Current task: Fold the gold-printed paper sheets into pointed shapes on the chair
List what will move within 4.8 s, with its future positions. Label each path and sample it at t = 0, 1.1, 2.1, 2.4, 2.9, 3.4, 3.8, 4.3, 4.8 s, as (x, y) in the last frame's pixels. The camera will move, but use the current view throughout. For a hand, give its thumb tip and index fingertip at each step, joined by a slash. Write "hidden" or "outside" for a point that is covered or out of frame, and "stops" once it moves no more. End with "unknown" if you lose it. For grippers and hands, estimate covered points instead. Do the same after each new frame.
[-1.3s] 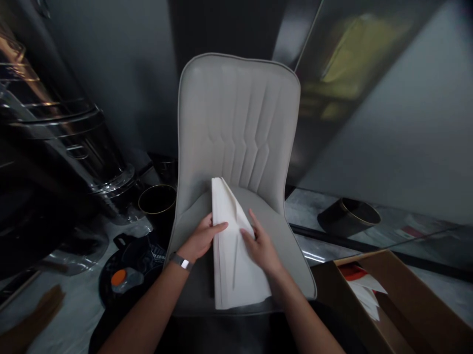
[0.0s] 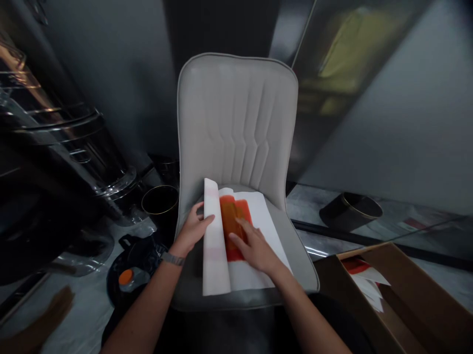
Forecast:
folded stack of white paper with pink bands: (214, 239) hidden (243, 150) stops
white paper sheet with gold and orange print: (244, 236) (255, 252) (248, 251) (244, 251) (244, 254) (230, 259) (227, 257) (226, 265) (250, 264)
right hand: (230, 237)/(234, 220) (256, 243)/(255, 235) (252, 247)/(253, 233) (272, 258)/(272, 239) (273, 259)/(274, 241) (282, 260)/(279, 246) (313, 293)/(284, 267) (317, 305)/(311, 303) unknown

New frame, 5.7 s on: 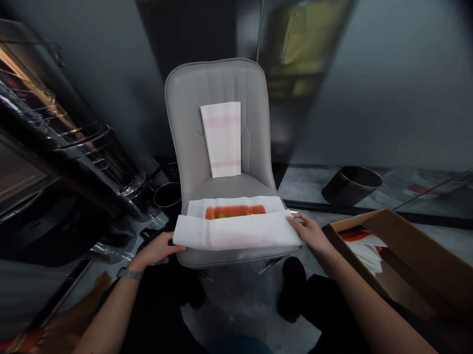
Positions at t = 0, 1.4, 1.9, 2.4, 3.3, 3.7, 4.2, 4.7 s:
left hand: (187, 249)/(190, 244) (197, 225)/(199, 216) (233, 233)/(232, 214) (233, 233)/(232, 215) (232, 228)/(231, 211) stops
right hand: (288, 218)/(287, 222) (288, 238)/(291, 240) (292, 229)/(293, 223) (243, 242)/(247, 222) unknown

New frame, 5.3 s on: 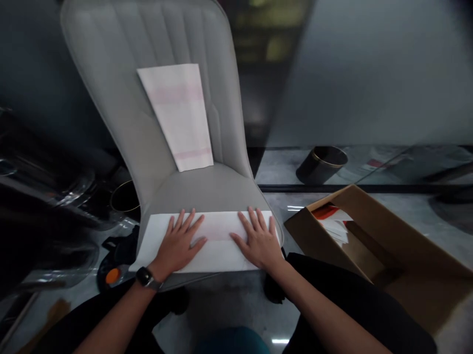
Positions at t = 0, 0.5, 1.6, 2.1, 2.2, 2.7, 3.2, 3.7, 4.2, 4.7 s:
white paper sheet with gold and orange print: (212, 240) (212, 245) (213, 248) (209, 247) (207, 247) (217, 244) (214, 243) (199, 220) (198, 221) (195, 219)
left hand: (205, 238)/(203, 216) (201, 246)/(197, 224) (185, 242)/(180, 222) (169, 239)/(163, 221) (165, 239)/(159, 221) (193, 234)/(197, 221) (190, 223)/(189, 220) (182, 213)/(185, 200) (192, 226)/(188, 207) (191, 224)/(187, 205)
right hand: (233, 235)/(240, 213) (234, 239)/(240, 217) (234, 241)/(240, 219) (234, 240)/(240, 218) (234, 240)/(240, 218) (244, 223)/(242, 213) (242, 221)/(239, 211) (199, 223)/(199, 205) (204, 212)/(208, 195) unknown

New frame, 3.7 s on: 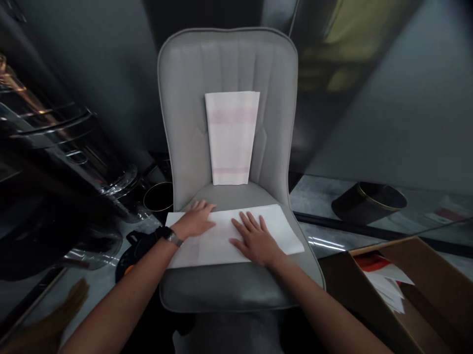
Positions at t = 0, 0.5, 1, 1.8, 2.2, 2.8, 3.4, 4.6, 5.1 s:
left hand: (215, 225)/(218, 212) (223, 242)/(221, 220) (222, 239)/(220, 218) (222, 237)/(219, 217) (222, 236)/(220, 216) (222, 237)/(220, 216) (221, 237)/(220, 216) (223, 240)/(220, 220) (223, 241)/(220, 220)
right hand: (231, 241)/(233, 220) (236, 229)/(242, 211) unknown

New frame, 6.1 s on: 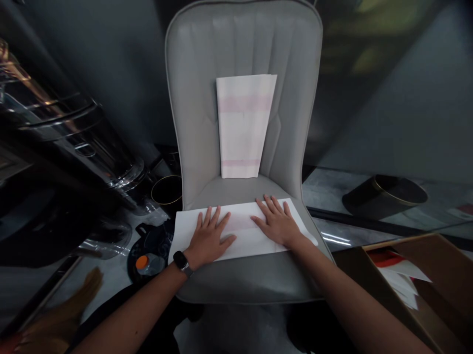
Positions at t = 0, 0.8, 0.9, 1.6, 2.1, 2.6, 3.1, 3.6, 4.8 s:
left hand: (234, 236)/(229, 214) (236, 240)/(229, 213) (236, 240)/(229, 213) (224, 246)/(218, 222) (221, 243)/(217, 221) (222, 242)/(217, 219) (259, 223)/(256, 208) (254, 234)/(243, 215) (254, 235)/(245, 215)
right hand: (252, 217)/(258, 200) (253, 216)/(258, 199) (253, 216)/(258, 199) (253, 218)/(258, 201) (217, 231)/(218, 213) (265, 225)/(269, 205) (273, 223)/(277, 204) (273, 224)/(276, 205) unknown

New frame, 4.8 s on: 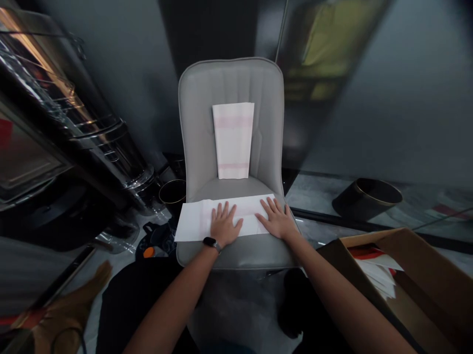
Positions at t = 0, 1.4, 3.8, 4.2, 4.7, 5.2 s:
left hand: (242, 221)/(236, 207) (210, 226)/(204, 212) (239, 238)/(239, 224) (247, 236)/(247, 233) (248, 220)/(246, 205) (248, 220)/(247, 205)

